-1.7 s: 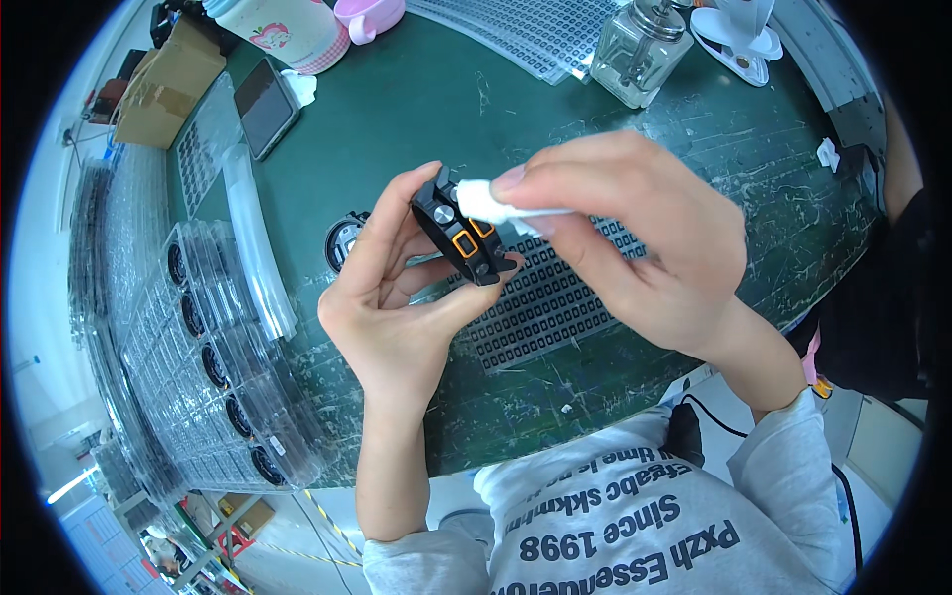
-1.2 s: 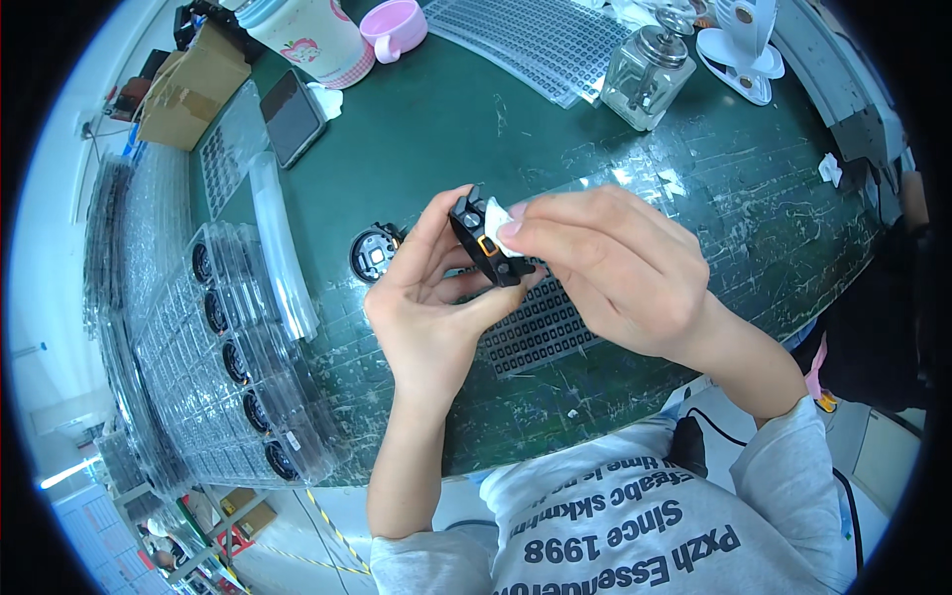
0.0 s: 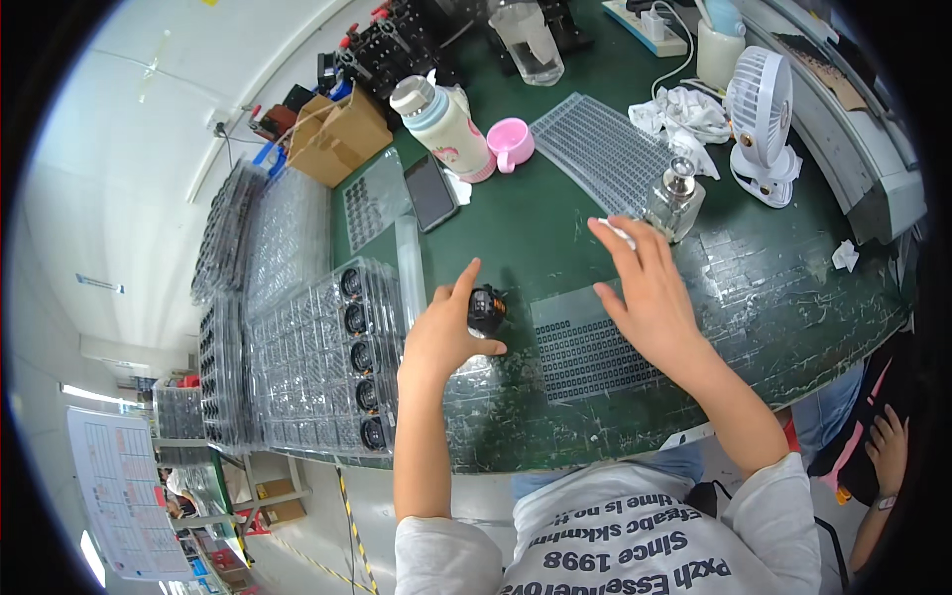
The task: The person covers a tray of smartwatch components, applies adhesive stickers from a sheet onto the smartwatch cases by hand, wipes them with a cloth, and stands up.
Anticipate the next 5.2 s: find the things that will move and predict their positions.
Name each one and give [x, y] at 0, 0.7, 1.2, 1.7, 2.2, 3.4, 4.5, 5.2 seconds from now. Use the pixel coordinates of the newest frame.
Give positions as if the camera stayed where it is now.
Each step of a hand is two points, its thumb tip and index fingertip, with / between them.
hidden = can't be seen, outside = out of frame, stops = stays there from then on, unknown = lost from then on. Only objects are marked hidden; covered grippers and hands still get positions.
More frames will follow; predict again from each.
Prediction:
white and pink flip-top thermos: [445, 129] [468, 123] [519, 302] [550, 318] [632, 388] stops
left hand: [496, 352]/[473, 259] [449, 81]/[416, 87] [487, 304]/[438, 213] [588, 417]/[372, 230] [576, 463]/[632, 430] [627, 530]/[652, 469] [673, 541]/[620, 522] [674, 535]/[613, 520]
right hand: [610, 286]/[601, 224] [605, 278]/[599, 244] [558, 363]/[580, 247] [574, 359]/[599, 262] [608, 337]/[629, 283] [607, 329]/[630, 275] [598, 341]/[619, 279] [599, 340]/[617, 278]

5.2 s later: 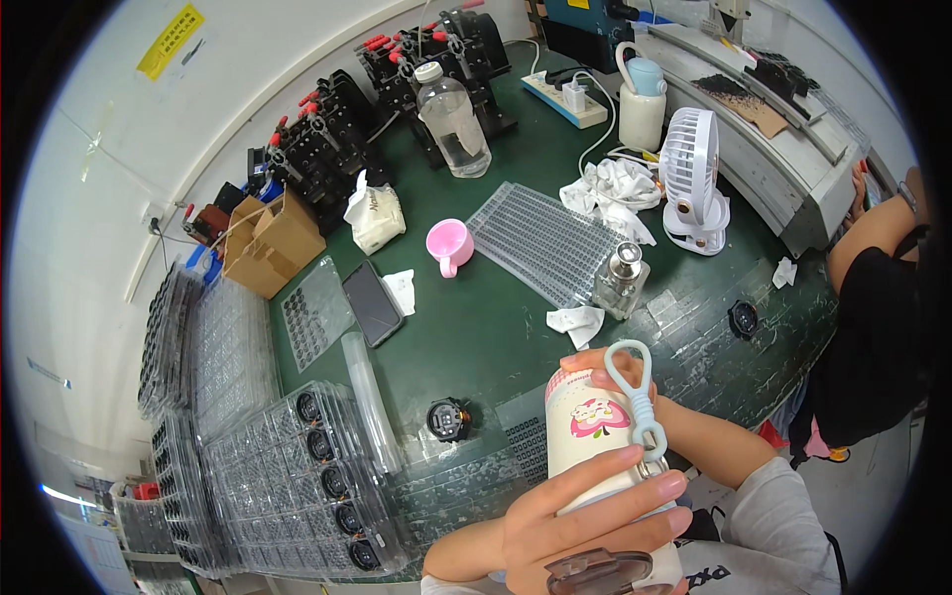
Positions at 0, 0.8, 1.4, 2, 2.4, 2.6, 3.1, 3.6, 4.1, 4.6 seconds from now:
left hand: [698, 584]/outside [665, 593]/[676, 558] outside outside outside/[665, 592] outside outside outside [693, 588]/outside [693, 594]/outside
right hand: [567, 430]/[576, 371] [567, 428]/[579, 368] [566, 430]/[576, 373] [565, 440]/[577, 377] [567, 441]/[575, 378] [568, 446]/[586, 379] [570, 432]/[583, 374] [590, 409]/[584, 374] [578, 410]/[580, 372] [574, 417]/[580, 372]

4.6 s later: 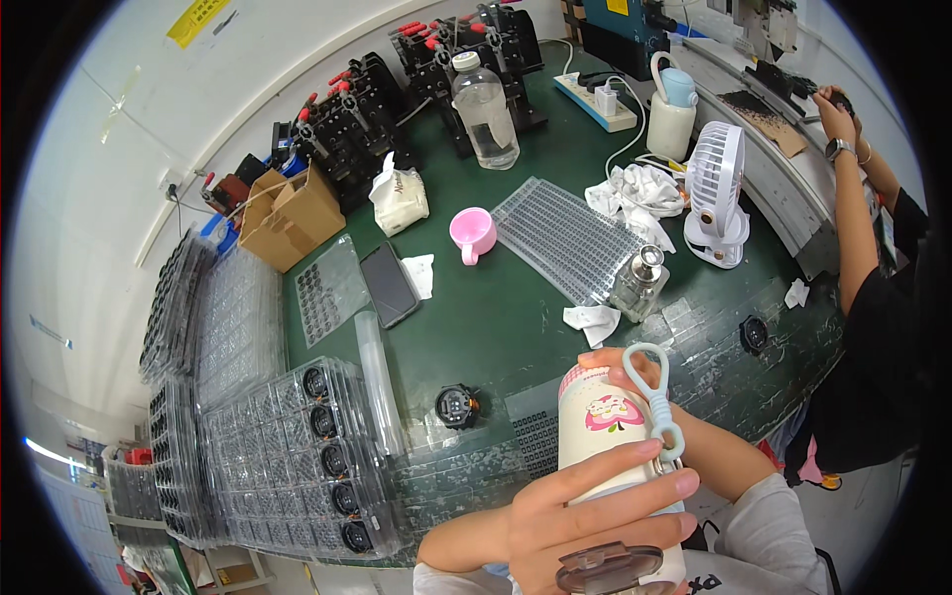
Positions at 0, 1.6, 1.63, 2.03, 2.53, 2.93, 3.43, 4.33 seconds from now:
white and pink flip-top thermos: [617, 470] [615, 473] [615, 471] [617, 488] [606, 534] [617, 341] [494, 331] [436, 263]
left hand: [696, 592]/outside [700, 588]/outside [700, 589]/outside outside outside [582, 442]/[538, 420] [435, 310]/[396, 304] [421, 214]/[394, 195]
right hand: [581, 414]/[591, 369] [574, 424]/[592, 374] [575, 425]/[595, 376] [588, 427]/[594, 379] [535, 478]/[494, 441] [552, 441]/[556, 365] [541, 420]/[538, 314] [540, 395]/[549, 378]

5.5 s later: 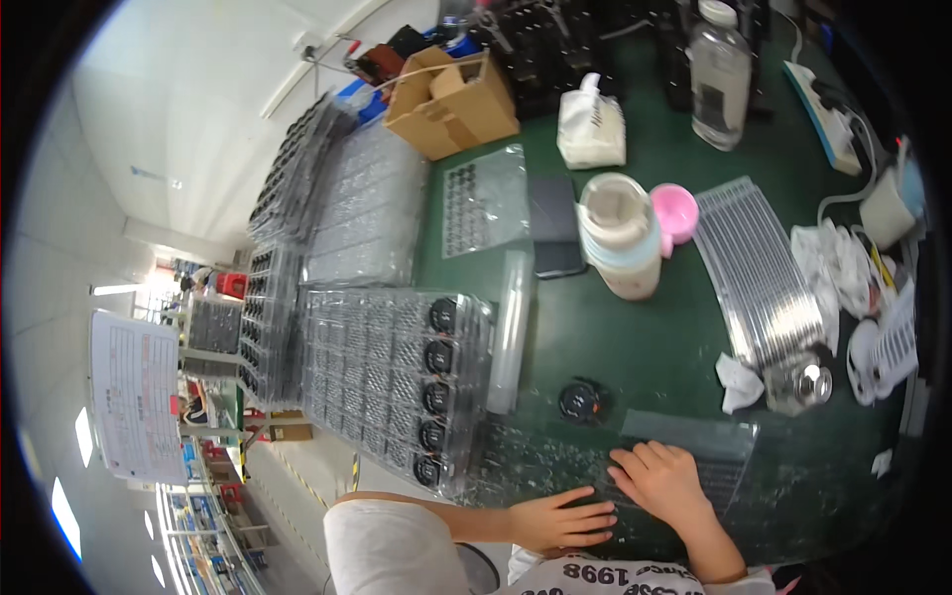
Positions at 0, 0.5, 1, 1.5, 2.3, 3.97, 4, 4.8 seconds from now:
left hand: [572, 552]/[609, 534] [581, 549]/[616, 528] [520, 558]/[522, 548] outside outside/[374, 584] [412, 588]/[423, 582] [414, 588]/[425, 582] [431, 562]/[443, 559]
right hand: [617, 472]/[620, 460] [642, 440]/[641, 423] [607, 471]/[615, 457] [376, 452]/[378, 446] [355, 481]/[364, 486] [304, 518]/[316, 520] stops

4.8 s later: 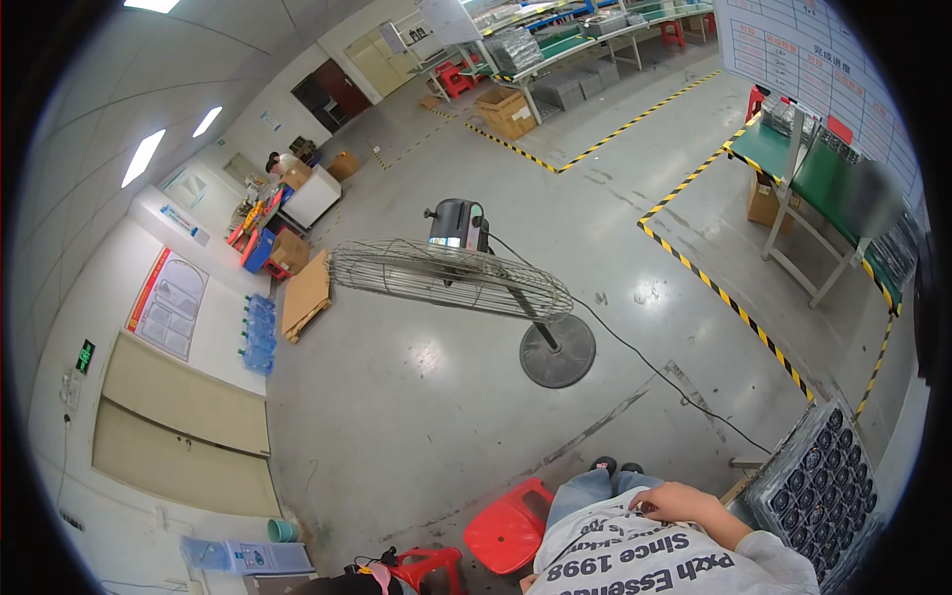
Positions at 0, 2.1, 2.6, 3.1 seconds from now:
left hand: [552, 553]/[552, 549] [583, 567]/[612, 559] outside unknown

